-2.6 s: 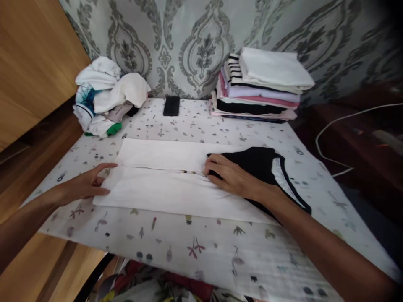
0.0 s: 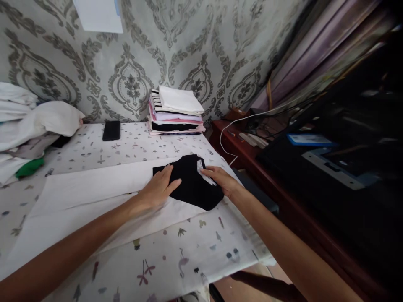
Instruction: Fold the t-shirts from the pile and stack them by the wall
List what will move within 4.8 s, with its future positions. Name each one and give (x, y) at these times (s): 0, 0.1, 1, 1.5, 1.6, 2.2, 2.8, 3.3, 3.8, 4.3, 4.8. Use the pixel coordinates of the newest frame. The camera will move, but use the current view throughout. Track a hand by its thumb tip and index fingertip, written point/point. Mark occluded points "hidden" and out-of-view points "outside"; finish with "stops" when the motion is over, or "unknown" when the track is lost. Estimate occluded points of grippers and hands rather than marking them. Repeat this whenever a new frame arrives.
white t-shirt with black sleeves and collar: (129, 193) (130, 192) (100, 206) (107, 206) (109, 205) (107, 208) (107, 208) (112, 206) (114, 204) (104, 207) (108, 211)
right hand: (198, 170)/(200, 171) (197, 172)/(197, 170) (101, 188)/(102, 178) (115, 189)/(115, 177) (123, 188)/(115, 180) (139, 174)/(142, 163) (143, 200)/(150, 182) (160, 222)/(149, 221) (163, 219)/(157, 233) (158, 213)/(159, 203) (148, 206)/(151, 194)

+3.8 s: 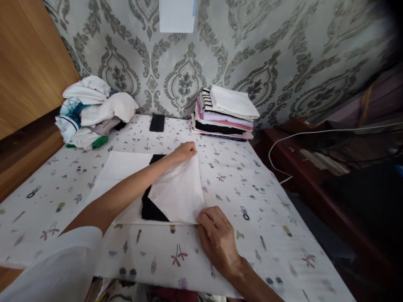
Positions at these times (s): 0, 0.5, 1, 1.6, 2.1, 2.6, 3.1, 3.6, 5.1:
white t-shirt with black sleeves and collar: (157, 188) (152, 188) (154, 192) (134, 180) (125, 177) (116, 185) (115, 182) (118, 185) (134, 183)
left hand: (194, 153)/(194, 155) (192, 174)/(190, 159) (160, 159)/(157, 151) unknown
right hand: (204, 217)/(196, 227) (200, 210)/(200, 200) (192, 199)/(191, 189) (121, 184)/(129, 156) (82, 185)/(95, 159) (122, 187)/(116, 178) (122, 221)/(121, 222) (101, 174)/(95, 167) (156, 171)/(151, 159)

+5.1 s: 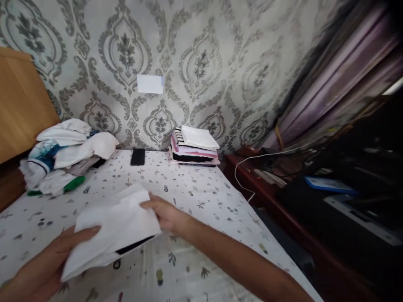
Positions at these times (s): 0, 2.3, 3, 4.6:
white t-shirt with black sleeves and collar: (115, 228) (200, 133) (197, 138) (197, 138)
white t-shirt with plaid letters: (91, 148) (91, 148) (91, 148) (168, 191)
left hand: (109, 222)/(115, 213) (185, 132)/(182, 125) (190, 136)/(187, 132) (123, 158)/(118, 157)
right hand: (138, 210)/(133, 198) (212, 133)/(214, 133) (194, 134)/(195, 131) (178, 183)/(181, 189)

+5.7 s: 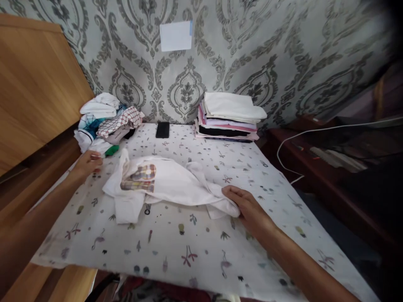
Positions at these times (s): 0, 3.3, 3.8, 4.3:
white t-shirt with plaid letters: (170, 185) (189, 200) stops
right hand: (220, 186)/(225, 196) (218, 153)/(221, 151) (219, 141)/(224, 139) (224, 144)/(224, 144)

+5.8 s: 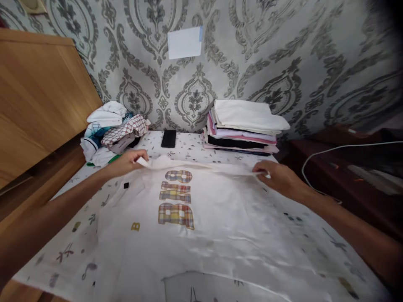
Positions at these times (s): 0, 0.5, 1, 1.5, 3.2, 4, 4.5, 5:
white t-shirt with plaid letters: (195, 220) (184, 219) (178, 216) (178, 219) (186, 214) (193, 221) (191, 221) (188, 212)
left hand: (148, 166)/(145, 163) (146, 144)/(142, 140) (140, 176)/(137, 178) (135, 188)/(136, 190) (151, 168)/(147, 159) (151, 170)/(146, 158) (150, 172)/(146, 161) (251, 188)/(251, 172)
right hand: (257, 175)/(251, 173) (141, 185)/(134, 178) unknown

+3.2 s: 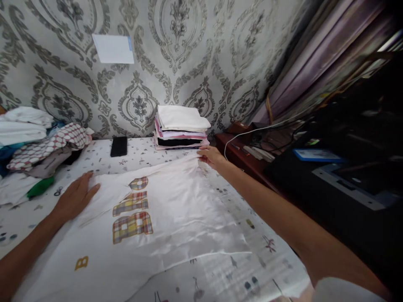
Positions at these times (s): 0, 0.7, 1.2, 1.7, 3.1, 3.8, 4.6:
white t-shirt with plaid letters: (148, 218) (155, 222) (154, 223) (150, 216) (157, 222) (158, 220) (152, 223)
left hand: (98, 183)/(93, 174) (99, 185)/(92, 173) (99, 187)/(93, 175) (194, 176)/(193, 163) (196, 164)/(199, 164) (106, 212)/(111, 203) (97, 211)/(99, 208)
right hand: (197, 150)/(197, 150) (194, 150)/(193, 148) (195, 157)/(195, 155) (201, 159)/(198, 156) (198, 165)/(198, 166) (198, 169)/(194, 171) (204, 171)/(197, 172)

